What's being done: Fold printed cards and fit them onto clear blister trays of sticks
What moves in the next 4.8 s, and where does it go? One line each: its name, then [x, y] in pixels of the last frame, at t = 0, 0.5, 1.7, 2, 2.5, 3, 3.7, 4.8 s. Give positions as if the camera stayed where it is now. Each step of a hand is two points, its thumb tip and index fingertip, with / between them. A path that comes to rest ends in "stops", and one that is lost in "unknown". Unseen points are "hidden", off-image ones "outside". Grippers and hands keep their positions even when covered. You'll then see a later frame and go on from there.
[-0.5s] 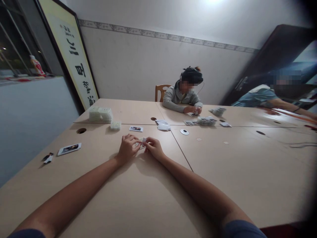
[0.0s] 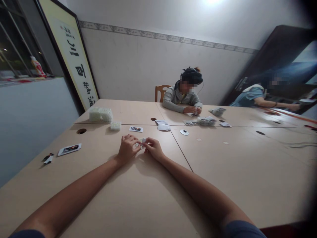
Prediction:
white sticker backing paper: hidden hidden hidden hidden hidden hidden [144, 141] [148, 136]
left hand: [139, 144]/[141, 145] [139, 144]/[140, 145] [138, 145]/[139, 146] [138, 144]/[139, 144] [137, 143]/[137, 143] [140, 142]/[138, 144] [137, 141]/[137, 144] [136, 138]/[133, 141]
right hand: [141, 143]/[144, 146] [141, 143]/[144, 146] [141, 144]/[144, 146] [142, 144]/[145, 146] [144, 144]/[147, 145] [143, 143]/[146, 146] [145, 140]/[148, 143] [154, 135]/[154, 137]

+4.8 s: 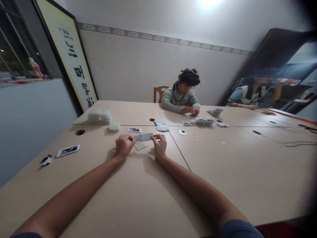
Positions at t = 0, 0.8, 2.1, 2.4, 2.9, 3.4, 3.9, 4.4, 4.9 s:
dark printed sticker card: [138, 138] [137, 137] [136, 135] [136, 137] [135, 135] [137, 135] [143, 129] [147, 131] [146, 131]
clear blister tray of sticks: [141, 145] [141, 145] [141, 145] [141, 145] [141, 145] [141, 145] [139, 143] [133, 138] [136, 144]
white sticker backing paper: [147, 137] [148, 136] [162, 128] stops
left hand: [135, 138]/[132, 141] [133, 137]/[131, 136] [134, 137]/[133, 135] [134, 136]/[133, 135] [134, 137]/[131, 134] [135, 139]/[132, 133] [142, 146]/[136, 137] [127, 142]/[134, 135] [132, 138]/[131, 133]
right hand: [153, 136]/[153, 137] [154, 134]/[155, 136] [167, 123]/[169, 122] [149, 119]/[150, 121] [133, 130]/[136, 135] [136, 131]/[137, 132] [142, 125]/[143, 126] [147, 127]/[147, 128] [144, 127]/[144, 128]

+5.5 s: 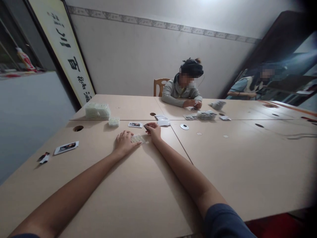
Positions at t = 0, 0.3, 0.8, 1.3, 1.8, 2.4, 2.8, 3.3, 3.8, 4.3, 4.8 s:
dark printed sticker card: [147, 127] [148, 126] [144, 124] [142, 124] [141, 124] [141, 125] [140, 125] [140, 124] [139, 127] [142, 127] [143, 129]
clear blister tray of sticks: [139, 139] [133, 133] [134, 131] [135, 132] [133, 132] [131, 132] [131, 130] [131, 127] [133, 131] [135, 133] [135, 134]
left hand: [139, 142]/[134, 136] [137, 136]/[132, 128] [136, 135]/[132, 125] [137, 135]/[131, 127] [133, 131]/[129, 126] [127, 127]/[126, 126] [134, 133]/[129, 124] [136, 133]/[130, 123] [134, 131]/[136, 129] [137, 133]/[137, 131] [138, 135]/[137, 132]
right hand: [147, 122]/[147, 124] [148, 122]/[148, 123] [141, 126]/[145, 123] [139, 129]/[141, 122] [139, 128]/[138, 126] [138, 129]/[137, 127] [135, 131]/[136, 127] [137, 127]/[135, 128] [134, 128]/[134, 131] [134, 128]/[136, 129] [136, 130]/[139, 129]

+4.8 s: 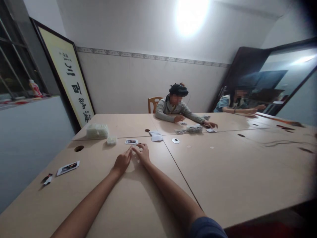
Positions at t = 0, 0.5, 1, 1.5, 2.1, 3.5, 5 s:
dark printed sticker card: [139, 146] [143, 147] [139, 147] [139, 147] [142, 153] [136, 157] [137, 154]
clear blister tray of sticks: [132, 151] [133, 153] [133, 152] [132, 152] [135, 153] [133, 153] [136, 157]
left hand: [135, 152]/[134, 149] [130, 152]/[130, 149] [132, 151]/[133, 149] [130, 149]/[128, 150] [135, 154]/[129, 155] [134, 152]/[131, 152] [135, 153]/[133, 153]
right hand: [133, 148]/[135, 146] [137, 150]/[138, 147] [134, 153]/[134, 148] [138, 149]/[136, 149] [139, 155]/[141, 149] [135, 156]/[133, 157] [137, 152]/[140, 154]

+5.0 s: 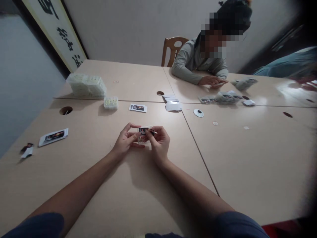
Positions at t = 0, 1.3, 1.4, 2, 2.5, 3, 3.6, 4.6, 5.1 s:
dark printed sticker card: [146, 132] [147, 132] [147, 132] [144, 133] [144, 133] [143, 133] [144, 133] [141, 113] hidden
clear blister tray of sticks: [143, 136] [145, 135] [145, 135] [143, 137] [142, 137] [142, 136] [142, 137] [144, 113] hidden
left hand: [143, 132]/[139, 128] [141, 130]/[141, 127] [141, 131]/[141, 127] [142, 131]/[140, 129] [142, 131]/[140, 129] [142, 131]/[140, 129] [142, 131]/[138, 130] [149, 119]/[136, 108] unknown
right hand: [146, 130]/[151, 132] [149, 131]/[153, 134] [148, 132]/[151, 135] [146, 133]/[149, 136] [146, 134]/[148, 136] [146, 134]/[148, 136] [145, 133]/[148, 135] [149, 116]/[150, 119] unknown

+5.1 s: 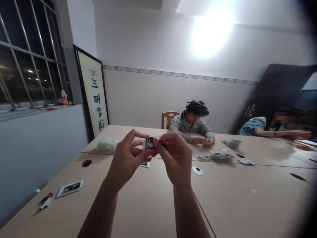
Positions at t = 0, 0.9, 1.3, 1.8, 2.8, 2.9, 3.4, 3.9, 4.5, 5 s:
dark printed sticker card: [153, 143] [151, 147] [183, 157] [159, 150] [158, 150] [158, 149] [159, 149] [157, 147] [157, 145] [155, 145]
clear blister tray of sticks: [154, 142] [154, 144] [149, 145] [155, 149] [155, 150] [155, 150] [155, 148] [152, 149] stops
left hand: [159, 152]/[146, 141] [160, 152]/[149, 144] [155, 145]/[142, 137] [157, 162]/[149, 143] [152, 144]/[149, 142] [152, 143]/[149, 142] [155, 146]/[149, 143] [154, 145]/[145, 137] [151, 141]/[146, 142] [153, 147]/[147, 133]
right hand: [155, 141]/[160, 145] [156, 149]/[154, 153] [184, 154]/[195, 153] [160, 150]/[165, 150] [161, 149]/[165, 151] [161, 149]/[164, 151] [160, 149]/[165, 152] [158, 146]/[163, 149] [156, 145]/[160, 140] [159, 144]/[157, 144]

